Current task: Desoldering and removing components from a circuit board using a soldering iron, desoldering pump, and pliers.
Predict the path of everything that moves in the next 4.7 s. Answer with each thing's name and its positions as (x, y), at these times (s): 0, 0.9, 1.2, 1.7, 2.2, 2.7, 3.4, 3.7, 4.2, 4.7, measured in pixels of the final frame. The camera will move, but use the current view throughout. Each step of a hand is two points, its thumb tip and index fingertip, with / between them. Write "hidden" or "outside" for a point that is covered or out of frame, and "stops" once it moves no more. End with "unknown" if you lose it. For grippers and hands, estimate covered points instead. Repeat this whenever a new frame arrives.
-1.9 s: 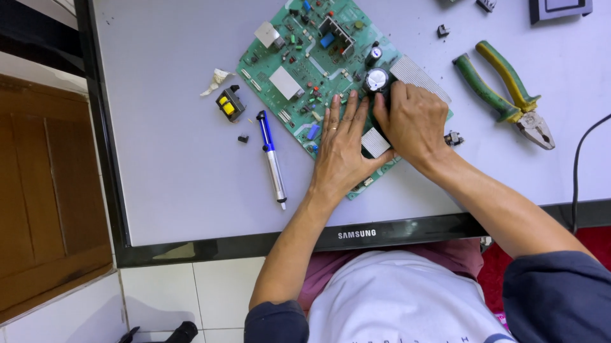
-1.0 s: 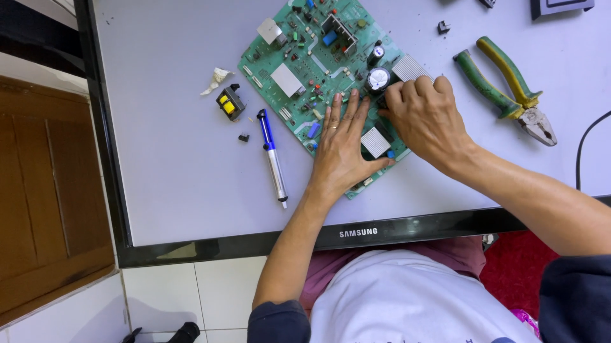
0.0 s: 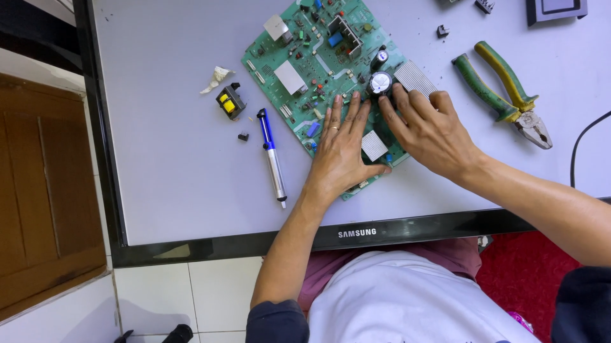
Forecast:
right hand: (404, 114)/(382, 95) (418, 155)/(391, 101) (414, 154)/(390, 102) (402, 128)/(410, 98) (385, 108)/(405, 101) (388, 103)/(404, 98) (385, 107)/(402, 102) (387, 111)/(403, 104) (382, 107)/(405, 103) (404, 110)/(410, 91)

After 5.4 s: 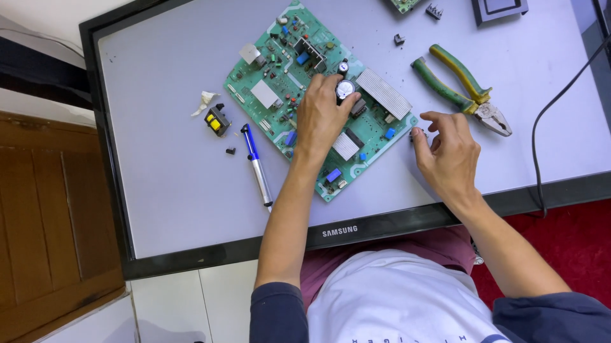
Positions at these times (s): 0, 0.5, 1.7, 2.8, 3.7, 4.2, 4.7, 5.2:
large green circuit board: (320, 101) (321, 100) (317, 62) (302, 53) (294, 59) (312, 72) (321, 97) (325, 99)
left hand: (357, 97)/(339, 79) (344, 88)/(332, 78) (287, 85)/(270, 65) (312, 96)/(227, 82) (294, 86)/(243, 64) (263, 100)/(260, 86) (291, 131)/(286, 122) (272, 157)/(281, 108)
right hand: (418, 129)/(423, 116) (395, 149)/(397, 152) (393, 133)/(390, 139) (395, 65)/(357, 59) (397, 54)/(357, 41) (386, 93)/(355, 84) (389, 143)/(367, 131) (380, 151)/(359, 133)

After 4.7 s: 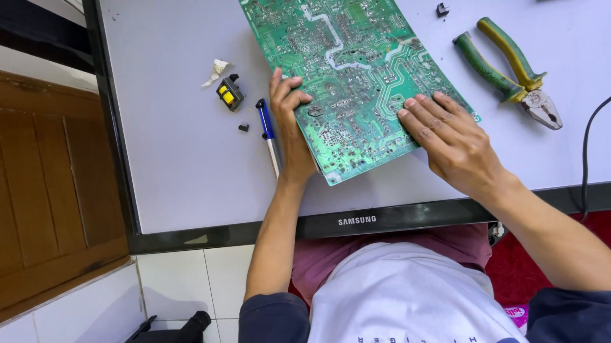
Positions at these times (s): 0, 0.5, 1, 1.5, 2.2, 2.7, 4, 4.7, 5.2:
green and yellow pliers: (514, 78) (514, 78) (514, 78) (514, 78) (528, 47) (481, 52) (351, 73) (307, 93) (394, 54)
left hand: (314, 109)/(308, 99) (287, 136)/(304, 82) (288, 122)/(305, 82) (317, 133)/(279, 116) (301, 100)/(293, 92) (300, 96)/(291, 88) (304, 96)/(299, 92) stops
right hand: (425, 129)/(401, 114) (410, 137)/(389, 116) (404, 132)/(383, 113) (481, 110)/(466, 81) (532, 57)/outside (444, 38)/(458, 10) (334, 84)/(335, 56) (307, 111)/(296, 101) (378, 51)/(396, 16)

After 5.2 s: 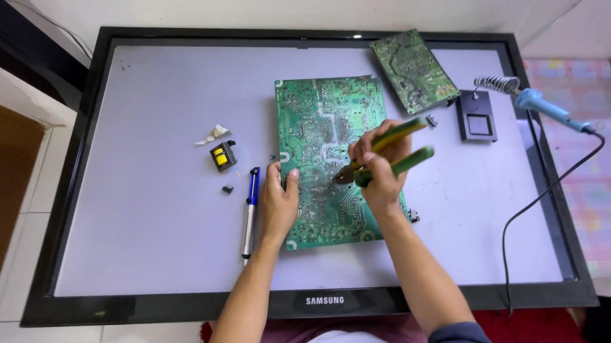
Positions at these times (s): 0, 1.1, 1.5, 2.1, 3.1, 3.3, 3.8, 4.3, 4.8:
green and yellow pliers: (380, 158) (377, 158) (423, 162) (377, 169) (320, 167) (354, 155) (348, 162) (341, 163) (320, 160)
left hand: (293, 172)/(285, 167) (296, 171)/(286, 166) (326, 182)/(281, 157) (287, 168)/(285, 160) stops
right hand: (366, 153)/(381, 133) (356, 157)/(364, 136) (405, 152)/(420, 133) (361, 163)/(371, 140) (308, 178)/(299, 165) (340, 145)/(342, 131) (329, 166)/(335, 143) (320, 169)/(319, 153) (309, 173)/(307, 166)

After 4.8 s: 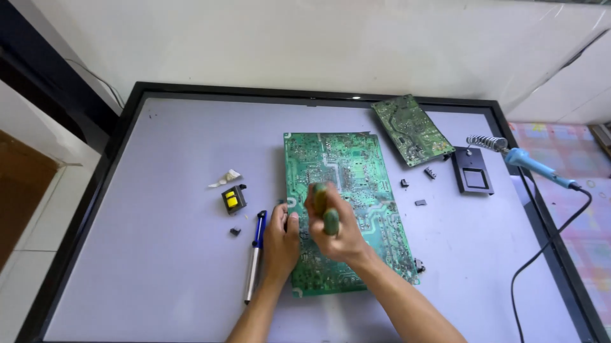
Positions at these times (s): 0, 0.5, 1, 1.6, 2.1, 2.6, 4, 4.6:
green and yellow pliers: (325, 208) (357, 201) (347, 217) (367, 212) (348, 215) (333, 214) (308, 240) (346, 220)
left hand: (294, 215)/(294, 208) (292, 220)/(293, 216) (295, 219)/(293, 215) (292, 220)/(288, 213) (293, 218)/(293, 216) (293, 218)/(294, 215) (291, 228)/(293, 219) (293, 220)/(294, 218)
right hand: (314, 220)/(312, 213) (339, 204)/(342, 184) (325, 223)/(326, 205) (350, 203)/(365, 186) (323, 218)/(327, 197) (318, 231)/(309, 213) (307, 246)/(290, 234) (328, 219)/(336, 200)

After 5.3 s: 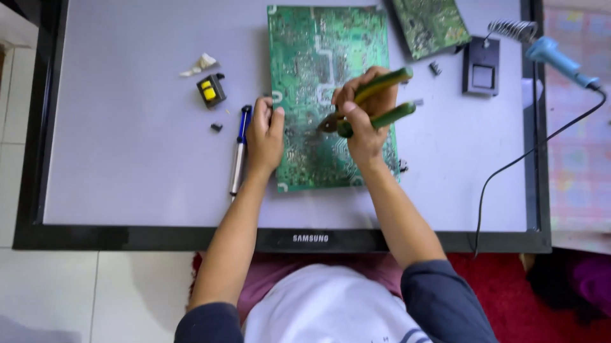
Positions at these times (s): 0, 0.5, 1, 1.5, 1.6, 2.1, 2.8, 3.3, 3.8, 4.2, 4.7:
green and yellow pliers: (365, 108) (358, 114) (362, 110) (362, 111) (359, 112) (366, 113) (364, 109) (370, 112) (351, 129) (340, 104) (349, 102)
right hand: (346, 100)/(366, 78) (345, 104)/(367, 82) (348, 99)/(371, 82) (351, 102)/(371, 83) (345, 103)/(364, 86) (337, 125)/(365, 83) (343, 107)/(367, 89) (351, 112)/(368, 88) (334, 132)/(344, 111) (323, 114)/(329, 90) (328, 110)/(338, 85)

